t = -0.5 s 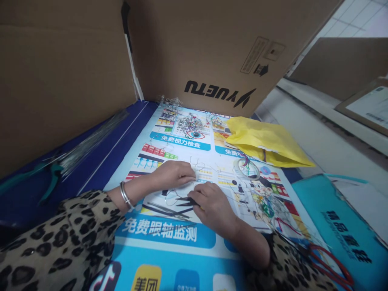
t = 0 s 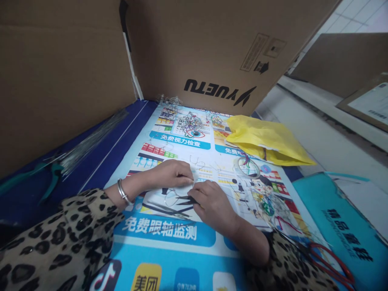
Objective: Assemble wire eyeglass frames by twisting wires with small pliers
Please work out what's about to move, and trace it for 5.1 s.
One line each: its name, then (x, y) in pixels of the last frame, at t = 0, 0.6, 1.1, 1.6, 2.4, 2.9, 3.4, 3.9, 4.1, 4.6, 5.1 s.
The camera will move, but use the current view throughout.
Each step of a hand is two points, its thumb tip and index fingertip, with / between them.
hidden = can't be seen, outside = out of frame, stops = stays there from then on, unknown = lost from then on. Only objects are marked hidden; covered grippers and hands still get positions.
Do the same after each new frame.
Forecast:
small dark pliers: (189, 200) (189, 199) (190, 199) (190, 199) (189, 199) (197, 197) (194, 189) (194, 189) (194, 189) (197, 186) (200, 182)
thin wire eyeglass frame: (180, 191) (180, 191) (178, 190) (179, 189) (171, 193) (168, 192) (168, 191) stops
left hand: (192, 182)/(192, 187) (190, 182)/(191, 187) (187, 180)/(188, 185) (189, 178)/(192, 182) (183, 188)/(187, 191) (181, 188)/(187, 190) (180, 187)/(183, 190) (180, 188)/(184, 190) (181, 187)/(183, 190) (183, 185)/(184, 189) (185, 179)/(186, 182)
right hand: (195, 201)/(188, 197) (195, 201)/(188, 196) (195, 201)/(188, 196) (195, 201)/(188, 195) (194, 202)/(186, 192) (204, 195)/(202, 196) (203, 188)/(199, 185) (202, 188)/(199, 186) (202, 188)/(199, 185) (204, 185)/(202, 183) (207, 182)/(206, 182)

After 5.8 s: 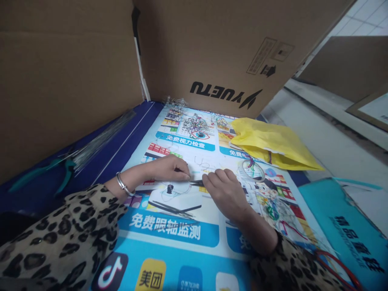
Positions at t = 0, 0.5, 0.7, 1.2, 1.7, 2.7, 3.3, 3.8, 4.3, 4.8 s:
small dark pliers: (201, 183) (208, 177) (205, 169) (200, 175) (192, 173) (198, 177) (200, 176) (202, 176) (198, 178) (198, 178)
thin wire eyeglass frame: (177, 188) (183, 179) (186, 185) (186, 185) (186, 188) (187, 188) (189, 187) (190, 185) (184, 188) (183, 188)
left hand: (188, 179)/(189, 182) (187, 164)/(185, 169) (184, 162)/(182, 167) (185, 164)/(183, 170) (187, 165)/(185, 171) (181, 166)/(178, 172) (183, 167)/(180, 173) (189, 164)/(186, 169) (185, 164)/(185, 166) (188, 166)/(188, 169)
right hand: (208, 183)/(204, 178) (207, 182)/(209, 178) (203, 173)/(200, 179) (201, 181)/(206, 178) (200, 174)/(199, 175) (208, 180)/(206, 181) (202, 182)/(207, 181) (204, 181)/(209, 182) (201, 184)/(206, 184) (201, 183)/(206, 183)

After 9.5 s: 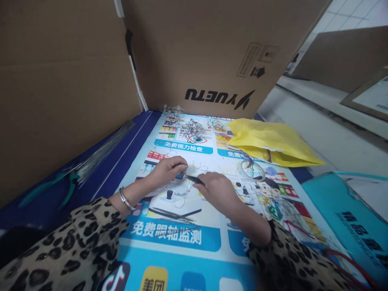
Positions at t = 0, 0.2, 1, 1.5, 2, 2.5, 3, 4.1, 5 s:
left hand: (186, 167)/(187, 170) (186, 167)/(187, 170) (186, 167)/(187, 171) (186, 167)/(187, 171) (186, 173)/(184, 177) (186, 172)/(184, 176) (186, 176)/(182, 180) (186, 175)/(185, 176) (187, 171)/(187, 175)
right hand: (196, 185)/(201, 185) (196, 184)/(201, 184) (196, 183)/(201, 184) (196, 183)/(200, 184) (197, 181)/(201, 183) (197, 181)/(201, 184) (195, 186)/(197, 185) (194, 185)/(197, 186) (192, 191)/(188, 185)

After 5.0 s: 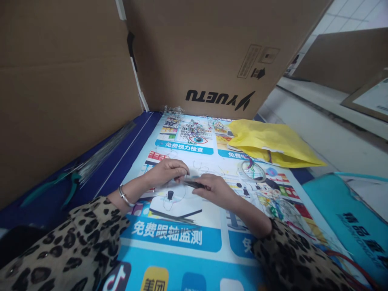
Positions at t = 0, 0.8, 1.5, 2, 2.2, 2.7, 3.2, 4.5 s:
small dark pliers: (196, 185) (194, 188) (209, 181) (191, 178) (191, 177) (186, 227) (176, 265) (181, 262)
left hand: (187, 172)/(188, 176) (188, 176)/(187, 181) (179, 167)/(184, 168) (176, 189)/(183, 178) (177, 189)/(181, 174) (168, 168)/(171, 166) (172, 174)/(179, 168) (172, 176)/(177, 164)
right hand: (193, 191)/(189, 185) (192, 194)/(189, 187) (208, 185)/(211, 182) (194, 181)/(197, 179) (195, 181)/(199, 180) (187, 239)/(192, 229) (177, 270)/(177, 251) (191, 258)/(188, 248)

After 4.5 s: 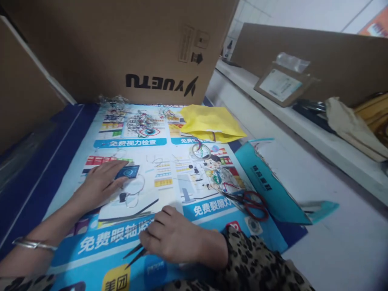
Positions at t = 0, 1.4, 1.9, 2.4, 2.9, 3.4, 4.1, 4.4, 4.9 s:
small dark pliers: (139, 251) (241, 177) (241, 169) (233, 174) (232, 164) (219, 161) (233, 157) stops
right hand: (148, 244)/(147, 236) (240, 181)/(243, 183) (236, 172)/(237, 174) (231, 178)/(230, 177) (229, 164)/(228, 167) (217, 166)/(218, 166) (228, 164)/(227, 165) stops

